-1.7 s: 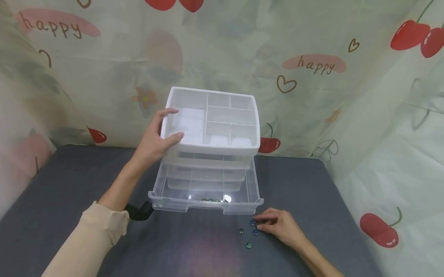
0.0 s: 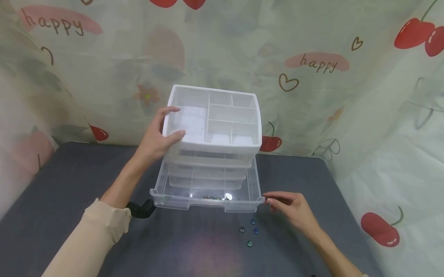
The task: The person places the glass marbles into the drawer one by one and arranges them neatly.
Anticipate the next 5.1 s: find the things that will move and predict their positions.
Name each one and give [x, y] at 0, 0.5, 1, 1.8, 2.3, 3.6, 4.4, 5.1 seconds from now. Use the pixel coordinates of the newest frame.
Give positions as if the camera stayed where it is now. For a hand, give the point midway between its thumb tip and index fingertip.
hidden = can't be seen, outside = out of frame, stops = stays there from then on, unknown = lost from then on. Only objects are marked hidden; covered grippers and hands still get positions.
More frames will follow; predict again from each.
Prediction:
amber glass marble: [267, 200] [268, 183] [263, 171] [232, 163] [213, 164] [188, 181] [186, 196] [186, 196]
right hand: [265, 196] [267, 182] [263, 171] [233, 165] [213, 166] [191, 180] [190, 182] [196, 179]

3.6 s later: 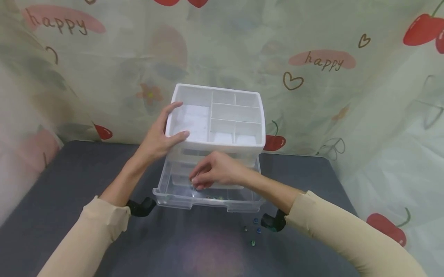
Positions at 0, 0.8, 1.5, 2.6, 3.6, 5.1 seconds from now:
amber glass marble: [191, 181] [190, 196] stops
right hand: [194, 180] [193, 181] [199, 178] [235, 187] [260, 212] [258, 225]

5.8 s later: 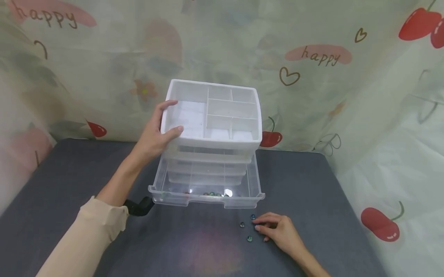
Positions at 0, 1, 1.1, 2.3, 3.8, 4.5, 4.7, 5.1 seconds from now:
blue glass marble: [256, 225] [264, 211] [266, 209] [269, 173] [215, 160] [193, 165] [193, 168] [193, 178]
right hand: [253, 222] [262, 209] [262, 207] [268, 173] [216, 162] [195, 167] [194, 170] [195, 177]

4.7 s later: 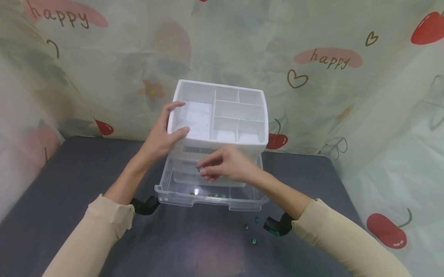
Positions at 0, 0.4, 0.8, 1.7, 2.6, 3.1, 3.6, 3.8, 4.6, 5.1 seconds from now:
blue glass marble: [200, 169] [200, 178] [199, 179] [215, 191] stops
right hand: [200, 171] [201, 177] [201, 177] [209, 172] [248, 171] [262, 177] [269, 184] [271, 188] [260, 208] [259, 211]

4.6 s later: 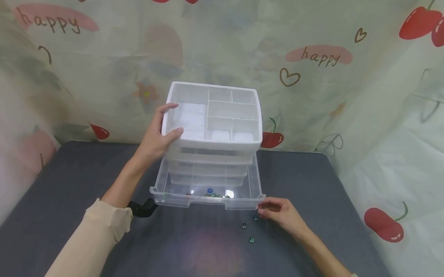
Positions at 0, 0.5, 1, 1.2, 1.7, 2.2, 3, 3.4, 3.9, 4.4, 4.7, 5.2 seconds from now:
teal glass marble: [255, 218] [255, 218] [255, 218] [255, 217] [254, 215] [257, 212] [264, 203] [268, 196] [266, 184] [266, 176] [264, 173] [252, 171]
right hand: [257, 206] [256, 209] [253, 214] [252, 214] [251, 212] [254, 210] [262, 201] [265, 195] [264, 185] [265, 177] [262, 174] [251, 172]

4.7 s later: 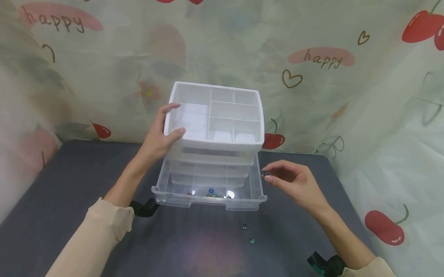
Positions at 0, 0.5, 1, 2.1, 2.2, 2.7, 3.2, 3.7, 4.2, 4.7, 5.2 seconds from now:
teal glass marble: [266, 174] [254, 172] [240, 169] [204, 169] [204, 169] [204, 180] [202, 182] [203, 195] stops
right hand: [264, 175] [253, 173] [240, 170] [206, 170] [205, 170] [206, 179] [204, 182] [206, 179] [206, 171] [217, 168] [233, 170]

